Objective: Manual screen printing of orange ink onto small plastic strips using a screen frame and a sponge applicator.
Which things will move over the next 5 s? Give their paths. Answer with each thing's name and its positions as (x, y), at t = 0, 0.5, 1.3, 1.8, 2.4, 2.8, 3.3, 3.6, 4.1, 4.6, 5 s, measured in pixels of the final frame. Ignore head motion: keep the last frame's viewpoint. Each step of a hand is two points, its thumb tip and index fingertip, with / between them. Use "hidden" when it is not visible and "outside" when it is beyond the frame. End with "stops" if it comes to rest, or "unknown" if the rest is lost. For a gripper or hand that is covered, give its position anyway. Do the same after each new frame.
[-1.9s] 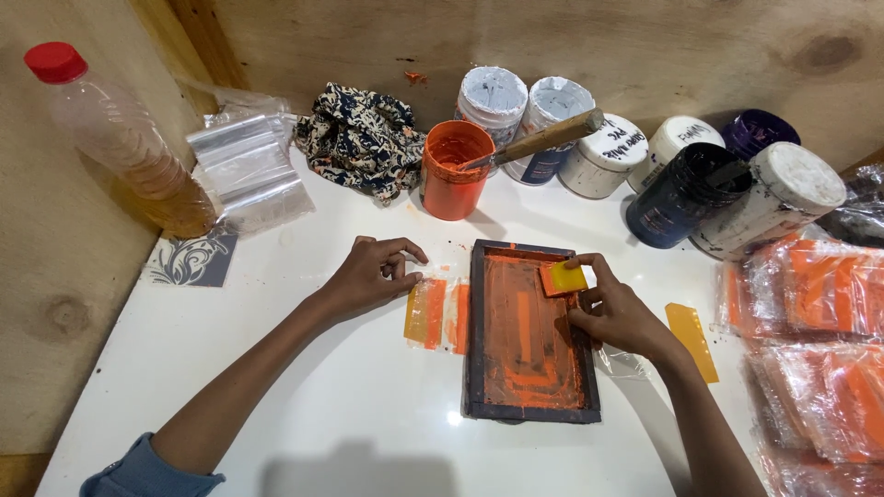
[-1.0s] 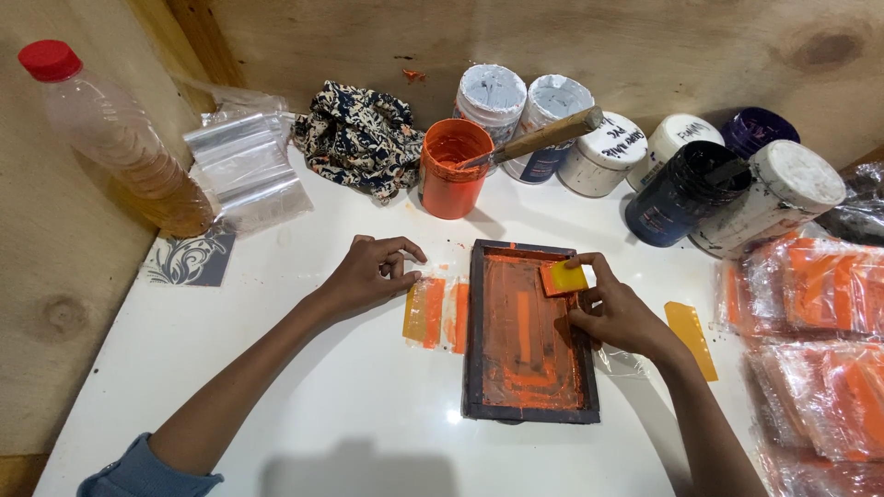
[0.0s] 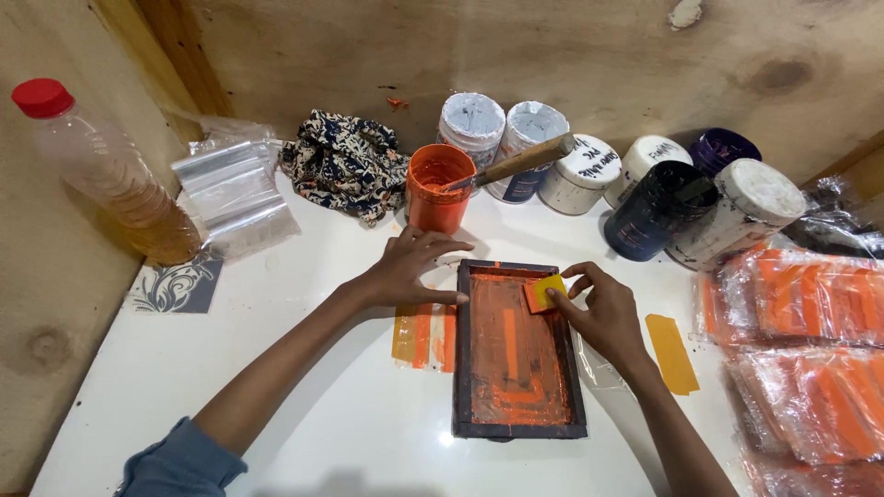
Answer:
small yellow ink applicator: (546, 293) (543, 288) (526, 291) (527, 284) (521, 277) (521, 282) (512, 295) (524, 295) (527, 281) (516, 278) (506, 302)
right hand: (553, 295)/(564, 277) (555, 290)/(562, 265) (547, 300)/(528, 286) (554, 286)/(546, 279) (532, 279)/(525, 274) (530, 286)/(526, 283) (523, 302)/(521, 301) (533, 296)/(533, 290) (534, 276)/(537, 269) (519, 285)/(520, 275) (516, 304)/(510, 299)

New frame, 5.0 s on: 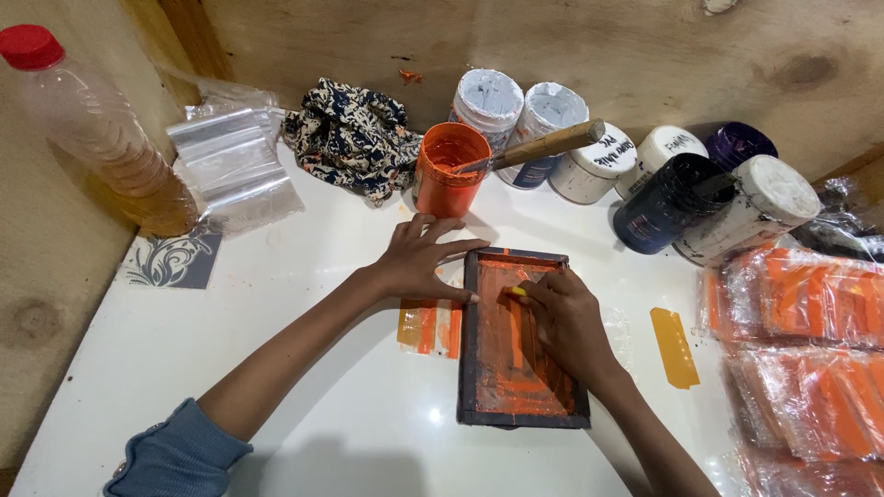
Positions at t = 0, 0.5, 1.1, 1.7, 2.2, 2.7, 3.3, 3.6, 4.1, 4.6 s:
small yellow ink applicator: (515, 291) (512, 338) (528, 305) (499, 272) (503, 328) (524, 356) (518, 269) (518, 290) (514, 346) (515, 381)
right hand: (525, 294)/(519, 289) (532, 342)/(519, 328) (548, 313)/(533, 301) (509, 275)/(504, 272) (521, 329)/(509, 326) (523, 363)/(517, 356) (532, 273)/(526, 270) (530, 292)/(528, 293) (538, 353)/(522, 342) (536, 390)/(523, 374)

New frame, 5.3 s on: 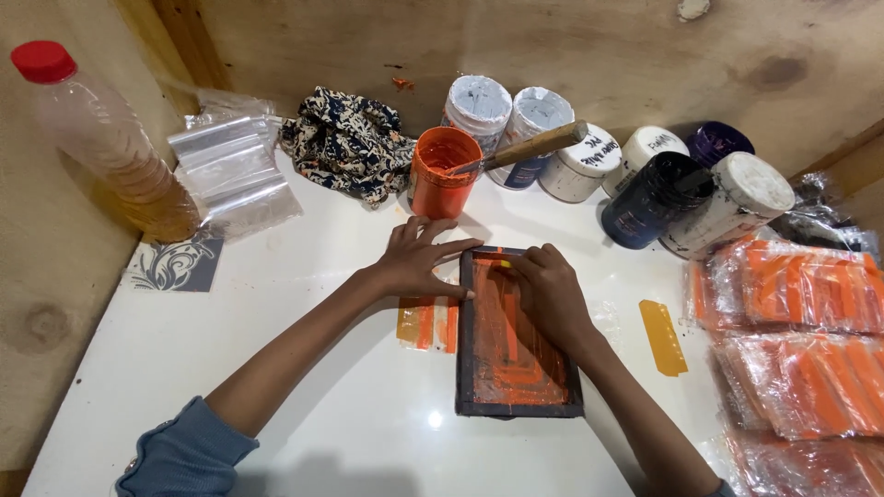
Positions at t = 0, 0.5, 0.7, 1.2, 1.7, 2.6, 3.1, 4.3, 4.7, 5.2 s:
dark wooden screen printing frame: (517, 331) (515, 332) (515, 332) (516, 332) (516, 332) (513, 333) (513, 334) (561, 314) (555, 320) (535, 332)
small yellow ink applicator: (503, 265) (501, 329) (507, 361) (544, 291) (544, 282) (546, 285) (548, 286) (572, 275) (583, 274) (562, 283)
clear plastic strip with orange stripes: (438, 323) (438, 323) (438, 323) (438, 323) (438, 316) (437, 316) (438, 316) (469, 322) (455, 322) (450, 320)
left hand: (475, 299)/(473, 245) (474, 300)/(473, 244) (470, 299)/(479, 242) (433, 247)/(437, 236) (416, 273)/(413, 275) (414, 287)/(410, 284) (414, 298)/(407, 298) (412, 293)/(402, 298) (404, 286)/(392, 296) (407, 284)/(391, 295)
right hand: (510, 268)/(506, 266) (520, 328)/(506, 328) (521, 370)/(510, 351) (554, 291)/(549, 283) (556, 281)/(564, 267) (557, 308)/(555, 270) (561, 312)/(554, 269) (583, 304)/(580, 260) (595, 304)/(596, 258) (579, 309)/(570, 265)

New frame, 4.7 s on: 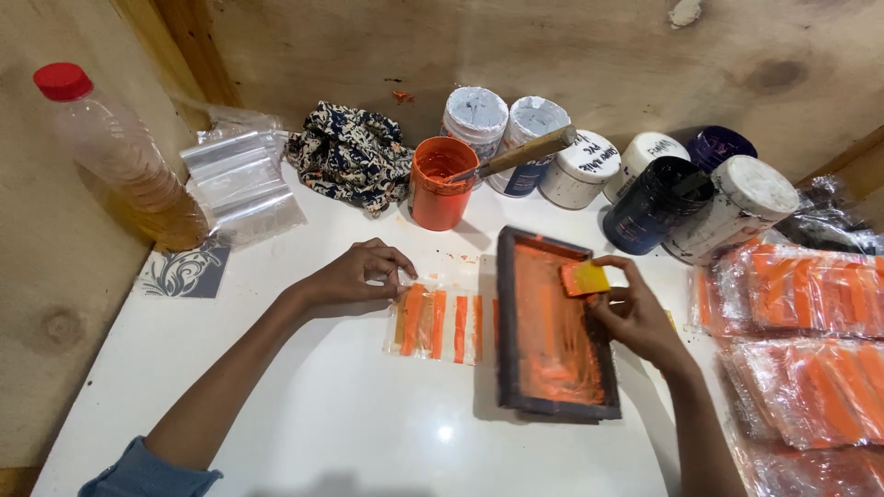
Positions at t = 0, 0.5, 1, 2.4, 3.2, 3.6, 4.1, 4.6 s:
dark wooden screen printing frame: (555, 324) (534, 337) stops
small yellow ink applicator: (584, 279) (563, 288) (559, 289) (549, 292) (526, 279) (522, 305) (521, 360) (518, 277)
left hand: (404, 291)/(393, 301) (407, 289)/(392, 300) (407, 290)/(392, 299) (490, 338)/(503, 251) (492, 339)/(500, 255) (492, 338)/(499, 256) (486, 332)/(499, 251) (491, 338)/(496, 255)
right hand: (597, 308)/(596, 262) (580, 314)/(570, 270) (573, 316)/(565, 271) (555, 292)/(562, 279) (538, 282)/(531, 280) (535, 309)/(525, 306) (543, 372)/(532, 356) (534, 281)/(528, 271)

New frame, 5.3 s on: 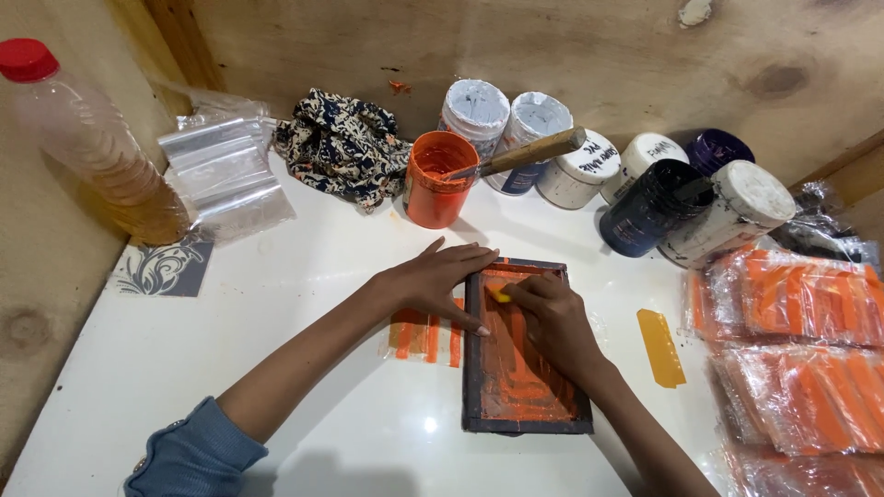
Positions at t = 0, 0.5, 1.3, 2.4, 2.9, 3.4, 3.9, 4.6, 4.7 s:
small yellow ink applicator: (497, 294) (507, 346) (516, 279) (551, 336) (556, 284) stops
left hand: (486, 343)/(493, 256) (481, 335)/(496, 252) (487, 343)/(494, 256) (482, 330)/(498, 250) (387, 268)/(386, 276) (393, 288)/(390, 290) (396, 306)/(388, 303) (395, 307)/(382, 308) (394, 307)/(382, 309)
right hand: (519, 296)/(504, 293) (530, 350)/(513, 338) (533, 283)/(522, 279) (561, 340)/(550, 334) (563, 286)/(572, 267) (565, 307)/(574, 257) (568, 315)/(561, 272) stops

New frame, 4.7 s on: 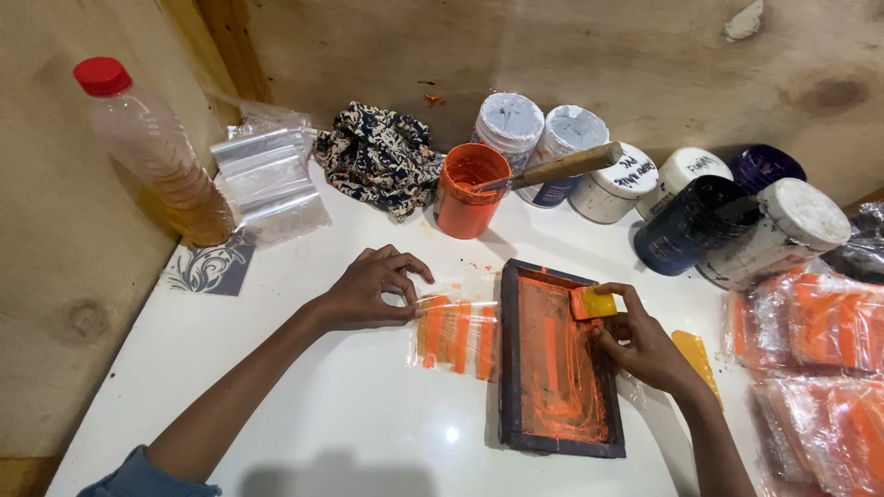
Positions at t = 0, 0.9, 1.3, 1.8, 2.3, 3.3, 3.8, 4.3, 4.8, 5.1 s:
dark wooden screen printing frame: (559, 358) (562, 357) (586, 351) (593, 348) (563, 359) stops
small yellow ink applicator: (593, 302) (595, 302) (606, 297) (626, 290) (599, 301) (596, 300) (595, 300) (593, 299) (583, 300) (575, 296)
clear plastic strip with orange stripes: (466, 335) (474, 339) (486, 345) (477, 340) (465, 338) (468, 336) (468, 336) (470, 350) stops
left hand: (422, 315)/(411, 317) (423, 317)/(413, 318) (418, 319)/(410, 318) (409, 296)/(400, 309) (407, 294)/(392, 314) (407, 293)/(388, 311) (408, 290)/(386, 306) (421, 283)/(408, 289) (518, 356)/(525, 271) (522, 370)/(527, 270)
right hand: (603, 335)/(597, 294) (601, 336)/(597, 294) (612, 333)/(608, 287) (632, 324)/(633, 278) (609, 333)/(603, 289) (606, 332)/(599, 289) (603, 331)/(598, 289) (601, 308)/(619, 282) (595, 297)/(604, 288) (589, 298)/(593, 290)

